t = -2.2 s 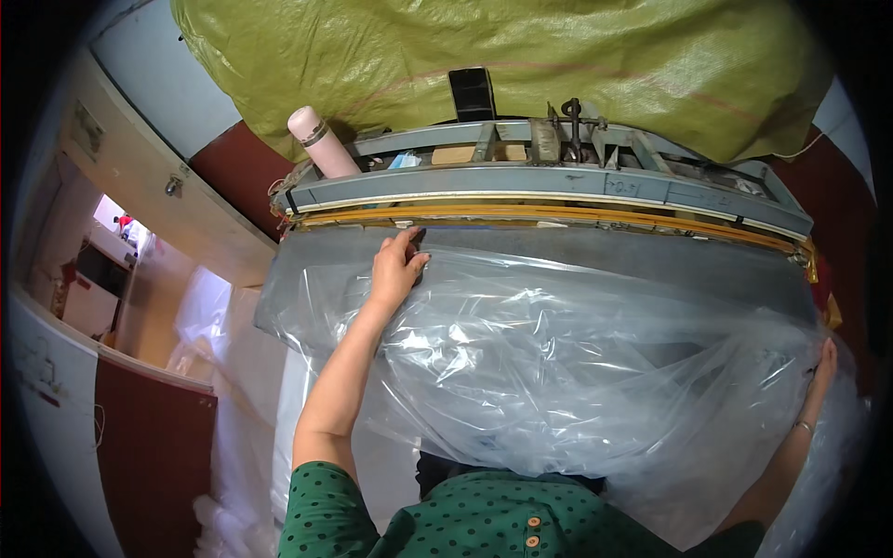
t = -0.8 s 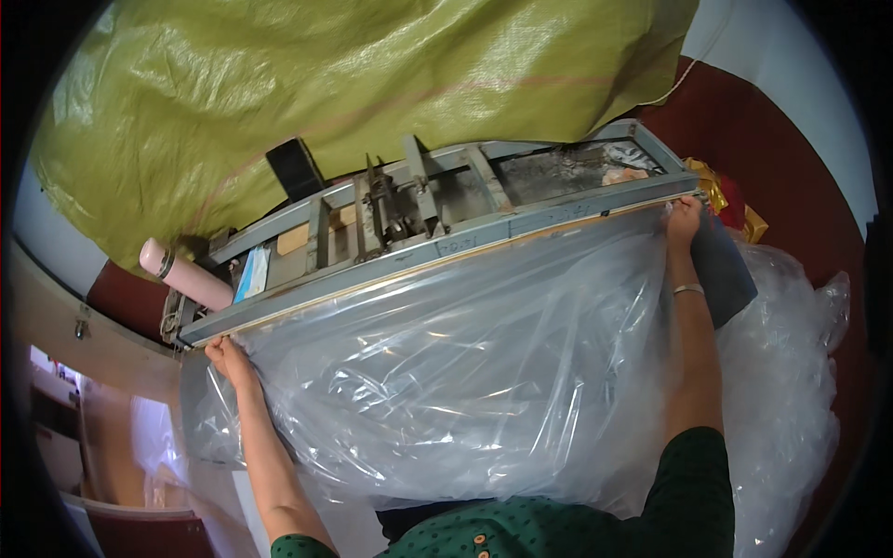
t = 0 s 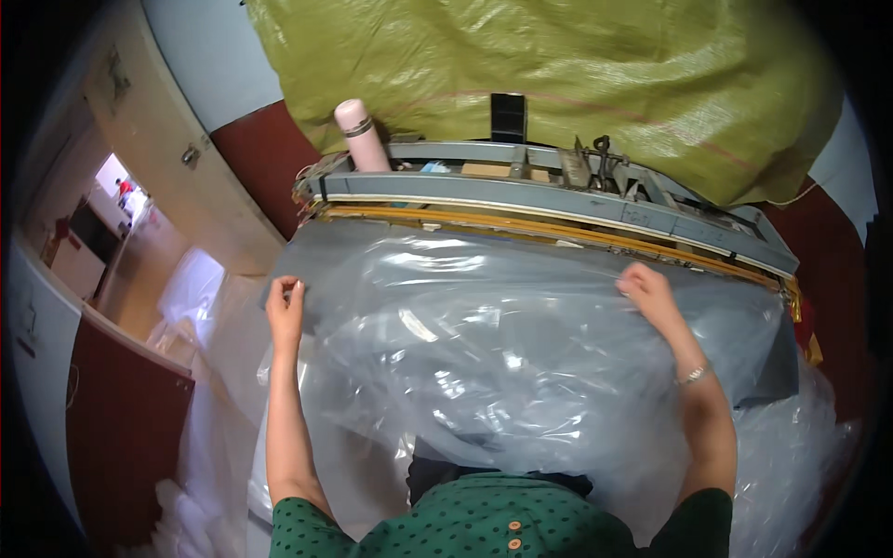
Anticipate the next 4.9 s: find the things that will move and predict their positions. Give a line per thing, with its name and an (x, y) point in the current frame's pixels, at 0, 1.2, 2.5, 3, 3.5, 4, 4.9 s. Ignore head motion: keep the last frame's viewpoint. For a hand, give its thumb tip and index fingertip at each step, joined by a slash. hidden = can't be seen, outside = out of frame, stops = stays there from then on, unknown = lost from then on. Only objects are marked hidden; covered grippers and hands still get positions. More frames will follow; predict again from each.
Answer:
clear plastic sheet: (495, 356) (533, 377) (563, 352) (558, 343) (561, 350) (564, 406) (524, 403)
left hand: (298, 288)/(296, 281) (408, 291)/(399, 260) (373, 218)/(372, 223) (362, 215)/(360, 220) (375, 252)/(373, 249) (506, 296)/(498, 266) (468, 470)/(475, 466)
right hand: (622, 282)/(628, 287) (731, 371)/(737, 377) (746, 290)/(744, 296) (739, 274)/(740, 283) (741, 291)/(743, 298) (715, 464)/(716, 464) (592, 159)/(584, 166)

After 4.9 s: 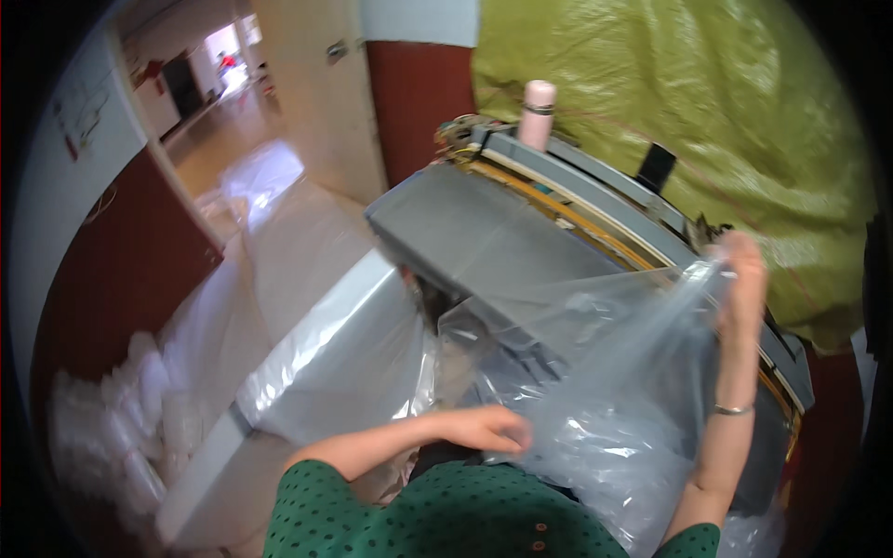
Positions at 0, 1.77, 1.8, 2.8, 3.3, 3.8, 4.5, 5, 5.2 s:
clear plastic sheet: (600, 405) (420, 428) (431, 428) (510, 388) (549, 387) (541, 412) (534, 416) (540, 414) (581, 438)
left hand: (520, 448)/(524, 447) (292, 307)/(297, 303) (320, 296)/(325, 294) (473, 241)/(494, 184) (522, 250)/(522, 263) (505, 289)/(509, 302) (472, 310)/(479, 320) (507, 353)/(506, 350) (480, 388)/(479, 387)
right hand: (735, 239)/(726, 241) (447, 361)/(430, 316) (438, 364)/(421, 314) (577, 317)/(579, 317) (652, 312)/(646, 316) (588, 315)/(576, 318) (567, 314)/(564, 299) (621, 299)/(620, 299) (729, 368)/(725, 368)

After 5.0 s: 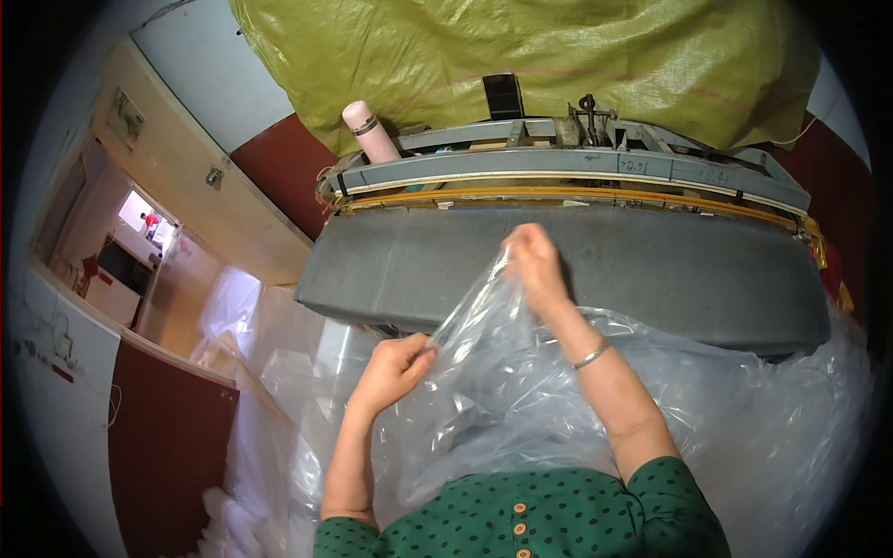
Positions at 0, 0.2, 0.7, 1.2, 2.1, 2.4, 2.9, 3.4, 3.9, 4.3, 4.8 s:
clear plastic sheet: (495, 391) (558, 389) (551, 403) (537, 329) (622, 366) (624, 364) (606, 366) (571, 376) (562, 378) (561, 350) (564, 365)
left hand: (430, 356)/(430, 353) (433, 395)/(434, 394) (297, 364)/(297, 361) (332, 264)/(311, 253) (602, 436)/(605, 426) (435, 312)/(451, 326) (493, 401)/(501, 391) (487, 457)/(484, 435) (472, 416)/(473, 414) (235, 232)/(238, 233) (401, 294)/(395, 268)
right hand: (513, 241)/(513, 242) (686, 225)/(683, 227) (842, 363)/(844, 359) (821, 296)/(824, 295) (815, 282)/(818, 289) (813, 283)/(814, 289) (810, 280)/(810, 287) (809, 278)/(809, 286) (811, 279)/(811, 289) stops

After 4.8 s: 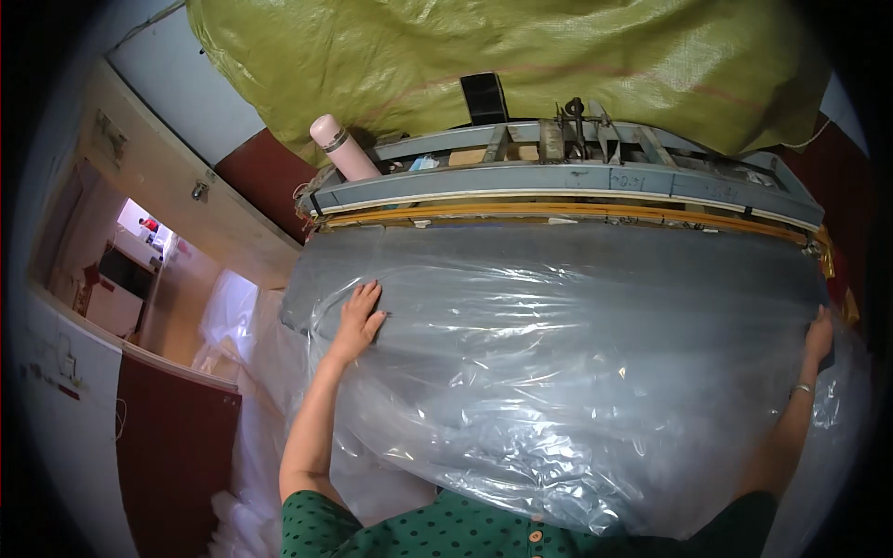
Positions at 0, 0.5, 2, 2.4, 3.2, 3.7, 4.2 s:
clear plastic sheet: (551, 391) (563, 381) (595, 330) (577, 332) (500, 354) (616, 350) (630, 369)
left hand: (385, 315)/(379, 288) (412, 260)/(406, 261) (350, 218)/(351, 226) (350, 224)/(347, 224) (317, 276)/(309, 264) (443, 384)/(441, 361) (558, 450)/(558, 446)
right hand: (821, 306)/(822, 312) (831, 316)/(830, 314) (785, 230)/(789, 238) (799, 247)/(803, 246) (461, 265)/(470, 266) (818, 317)/(824, 320) (816, 301)/(818, 308)

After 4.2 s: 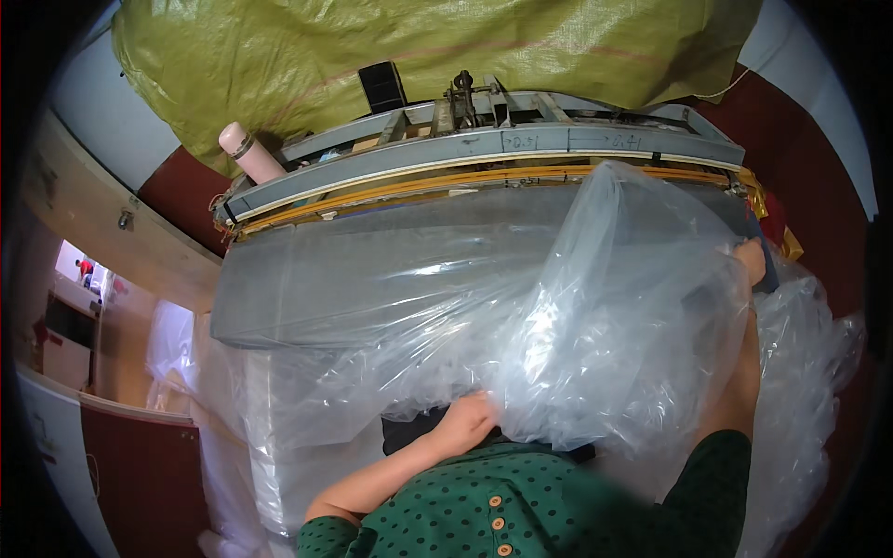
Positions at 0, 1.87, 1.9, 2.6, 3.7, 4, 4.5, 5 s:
clear plastic sheet: (558, 328) (427, 339) (437, 333) (485, 343) (498, 321) (501, 300) (503, 288) (472, 310)
left hand: (499, 418)/(498, 414) (141, 276)/(133, 270) (159, 261)/(149, 250) (302, 256)/(300, 257) (259, 249)/(259, 255) (263, 228)/(265, 234) stops
right hand: (749, 239)/(752, 245) (740, 236)/(746, 248) (741, 237)/(747, 249) (754, 255)/(757, 265) (727, 202)/(729, 208) (714, 180)/(716, 188) (723, 187)/(726, 189) (670, 104)/(673, 100)

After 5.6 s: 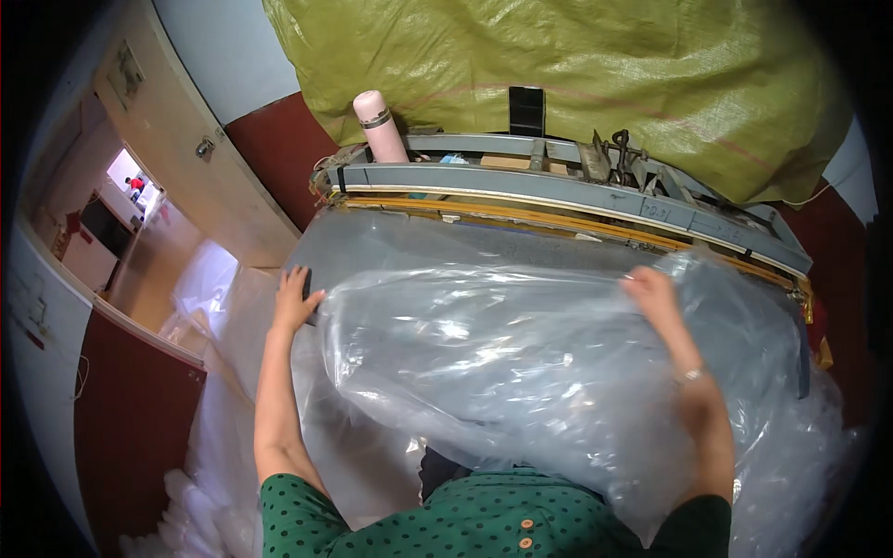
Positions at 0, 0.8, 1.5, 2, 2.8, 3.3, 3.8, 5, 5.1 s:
clear plastic sheet: (523, 370) (591, 371) (562, 392) (562, 378) (556, 375) (559, 373) (571, 374) (633, 337) (641, 336)
left hand: (324, 291)/(306, 265) (354, 356)/(362, 359) (287, 356)/(294, 361) (379, 310)/(381, 285) (371, 285)/(366, 279) (348, 284)/(346, 281) (415, 234)/(411, 231) (210, 169)/(212, 171) (211, 165)/(217, 164)
right hand: (627, 285)/(635, 288) (789, 344)/(791, 353) (795, 347)/(796, 353) (798, 369)/(797, 376) (799, 376)/(798, 382) (799, 385)/(798, 391) (801, 402)/(800, 407) unknown

